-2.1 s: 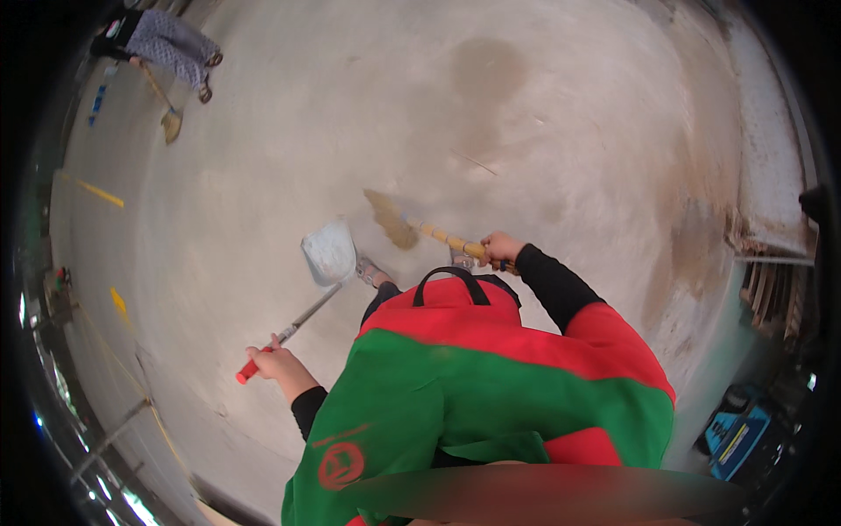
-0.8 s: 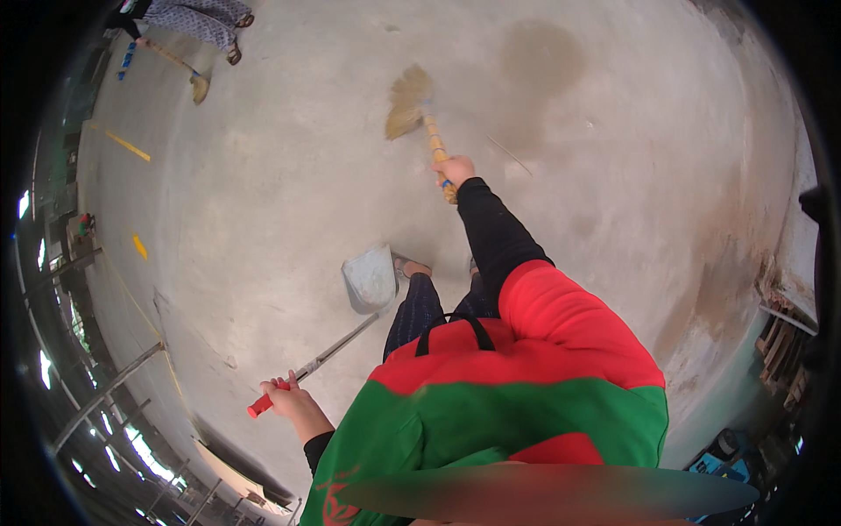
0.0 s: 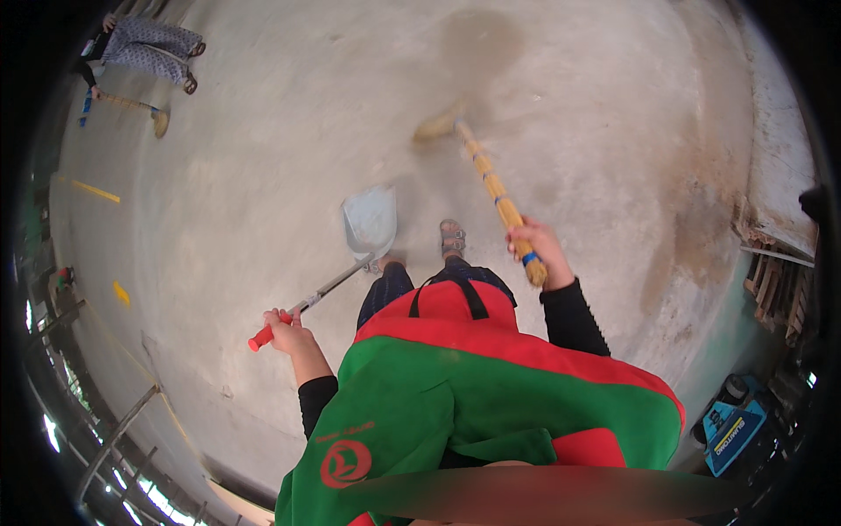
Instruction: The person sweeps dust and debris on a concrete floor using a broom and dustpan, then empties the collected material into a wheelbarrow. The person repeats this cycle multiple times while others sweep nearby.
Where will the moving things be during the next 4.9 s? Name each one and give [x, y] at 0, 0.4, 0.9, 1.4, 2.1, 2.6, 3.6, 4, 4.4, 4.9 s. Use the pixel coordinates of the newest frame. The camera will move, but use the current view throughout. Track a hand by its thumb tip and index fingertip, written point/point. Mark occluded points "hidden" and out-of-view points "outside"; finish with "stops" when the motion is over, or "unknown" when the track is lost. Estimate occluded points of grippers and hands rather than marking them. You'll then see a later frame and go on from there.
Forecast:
straw broom with yellow handle: [478, 158] [444, 80] [465, 207] [516, 186] [402, 259] [450, 204] [430, 244] [453, 188] [392, 280] [423, 124]
gray dustpan with long red-grip handle: [371, 224] [362, 242] [359, 252] [355, 255] [346, 256] [347, 250] [341, 244] [345, 243] [338, 246] [344, 240]
left hand: [265, 313]/[273, 313] [281, 307]/[284, 310] [292, 295]/[290, 299] [308, 287]/[301, 288] [320, 280]/[313, 282] [318, 279]/[311, 279] [323, 281]/[317, 282] [325, 287]/[318, 283] [325, 281]/[318, 279] [318, 288]/[313, 291]
right hand: [511, 228]/[509, 225] [457, 119]/[457, 127] [493, 268]/[494, 274] [532, 283]/[540, 272] [480, 331]/[477, 316] [517, 317]/[518, 297] [525, 342]/[525, 319] [480, 259]/[484, 255] [482, 347]/[476, 329] [488, 208]/[491, 195]

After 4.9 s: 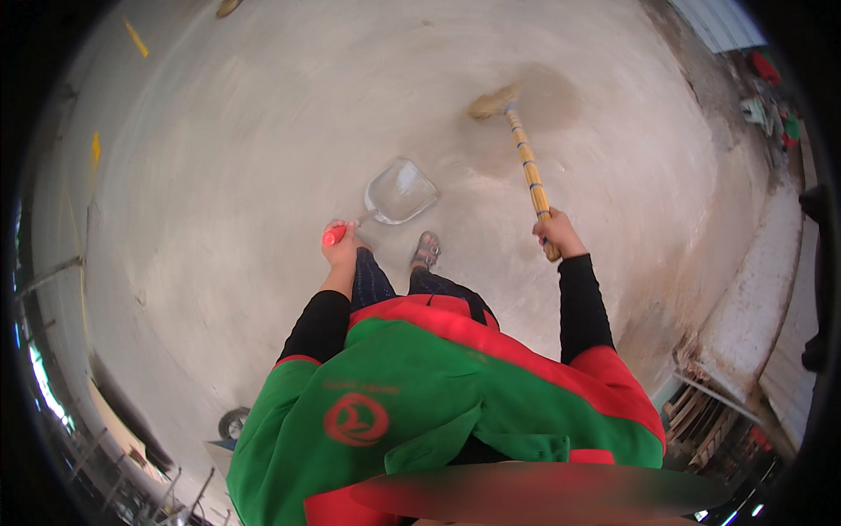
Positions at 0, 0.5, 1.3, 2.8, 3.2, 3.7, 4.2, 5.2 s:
straw broom with yellow handle: [523, 147] [441, 196] [506, 141] [388, 279] [417, 243] [374, 292] [504, 259] [389, 280]
gray dustpan with long red-grip handle: [398, 195] [385, 190] [367, 195] [317, 247] [324, 251] [326, 248] [333, 250] [332, 244]
left hand: [351, 223]/[343, 223] [362, 229]/[352, 229] [365, 230]/[355, 226] [325, 270]/[315, 264] [323, 274]/[313, 268] [323, 273]/[313, 267] [322, 279]/[313, 271] [328, 272]/[319, 266]
right hand: [536, 229]/[540, 222] [489, 262]/[490, 254] [518, 196]/[520, 199] [441, 342]/[444, 340] [472, 321]/[474, 317] [438, 361]/[437, 356] [491, 298]/[494, 298] [427, 342]/[434, 341]

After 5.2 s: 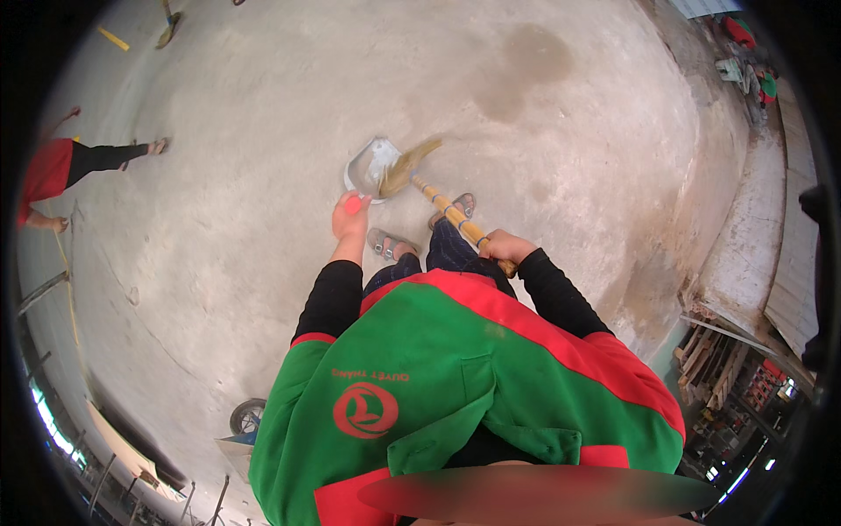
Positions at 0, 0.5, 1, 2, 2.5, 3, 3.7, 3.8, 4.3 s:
straw broom with yellow handle: [436, 199] [492, 160] [457, 175] [483, 161] [413, 221] [425, 216] [415, 215] [403, 241] [353, 325]
gray dustpan with long red-grip handle: [372, 170] [375, 180] [371, 184] [340, 208] [336, 208] [350, 239] [355, 404] [347, 436] outside
left hand: [369, 199]/[357, 195] [344, 204]/[334, 204] [355, 213]/[344, 209] [331, 240]/[322, 241] [340, 235]/[331, 235] [333, 270]/[328, 276] [409, 448]/[413, 449] [415, 473]/[418, 473] outside
right hand: [484, 256]/[488, 257] [558, 255]/[559, 243] [476, 229]/[480, 225] [486, 208]/[488, 211] [470, 262]/[472, 259] [530, 230]/[525, 230] [406, 208]/[409, 202] [394, 236]/[395, 231] [328, 318]/[332, 315]

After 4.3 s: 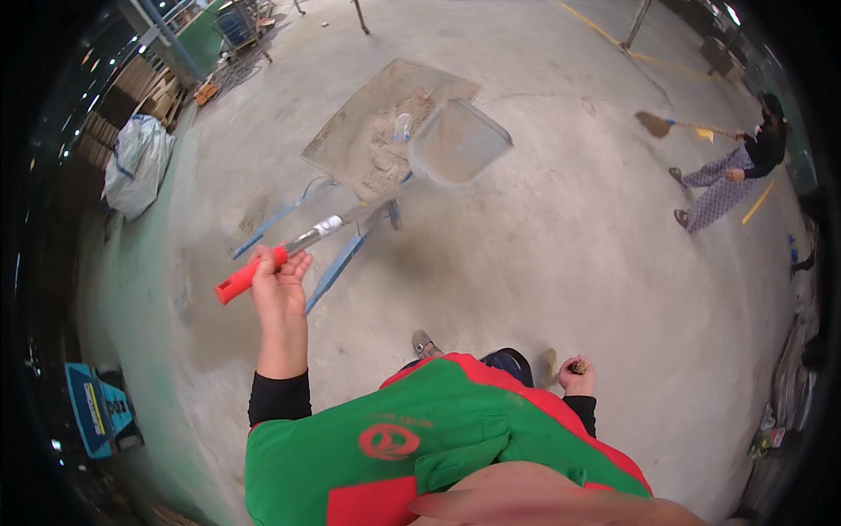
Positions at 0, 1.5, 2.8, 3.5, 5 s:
straw broom with yellow handle: [562, 367] [565, 283] hidden hidden [589, 176]
gray dustpan with long red-grip handle: [455, 145] [564, 55] [474, 21] [706, 8] [563, 126]
left hand: [260, 246]/[267, 246] [545, 68]/[544, 64] [609, 76]/[614, 78] [677, 9]/[679, 10] [587, 167]/[602, 166]
right hand: [581, 354]/[583, 359] [551, 268]/[549, 274] [600, 255]/[597, 255] [595, 262]/[593, 263] [600, 164]/[592, 159]

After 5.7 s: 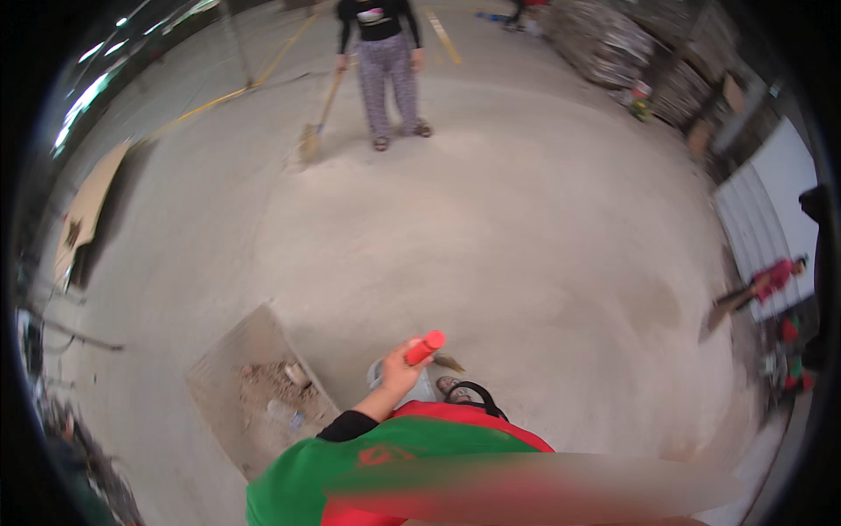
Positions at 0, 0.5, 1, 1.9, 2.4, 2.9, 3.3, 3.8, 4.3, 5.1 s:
straw broom with yellow handle: [447, 363] [447, 366] [439, 363] [414, 355] [432, 351] hidden hidden hidden [453, 362] [529, 382]
gray dustpan with long red-grip handle: [410, 381] [370, 375] [360, 387] [404, 376] [410, 371] [357, 400] [355, 404] [360, 395] [434, 376] [442, 374]
left hand: [431, 359]/[424, 341] [419, 363]/[413, 347] [413, 357]/[405, 339] [395, 359]/[385, 350] [404, 350]/[394, 339] [409, 356]/[397, 337] [407, 357]/[393, 340] [420, 357]/[407, 336] [445, 383]/[442, 362] [397, 349]/[396, 343]
right hand: [520, 459]/[524, 462] [515, 413]/[518, 413] [524, 402]/[526, 402] outside outside [455, 383]/[431, 385] [431, 339]/[429, 342] [440, 333]/[433, 348] [455, 348]/[452, 351] [540, 385]/[537, 391]

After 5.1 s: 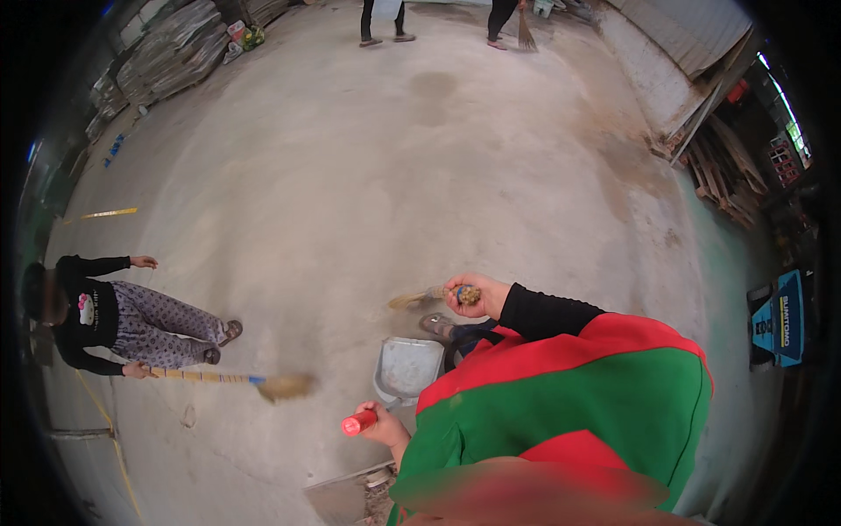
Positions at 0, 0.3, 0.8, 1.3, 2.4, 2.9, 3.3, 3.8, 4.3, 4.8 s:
straw broom with yellow handle: [440, 295] [461, 296] [468, 302] [463, 303] [459, 289] [461, 289] [465, 297] stops
gray dustpan with long red-grip handle: [407, 371] [408, 374] [421, 382] [437, 371] [443, 396] [451, 392] [447, 374] stops
left hand: [375, 403]/[370, 404] [383, 405]/[379, 408] [415, 397]/[417, 404] [432, 393]/[434, 399] [431, 379]/[422, 386] [439, 380]/[430, 388] [441, 380]/[433, 386] stops
right hand: [447, 285]/[452, 289] [460, 277]/[467, 281] [465, 287]/[469, 289] [456, 289]/[460, 292] [445, 285]/[449, 286] [447, 283]/[453, 284] [456, 285]/[460, 286] stops

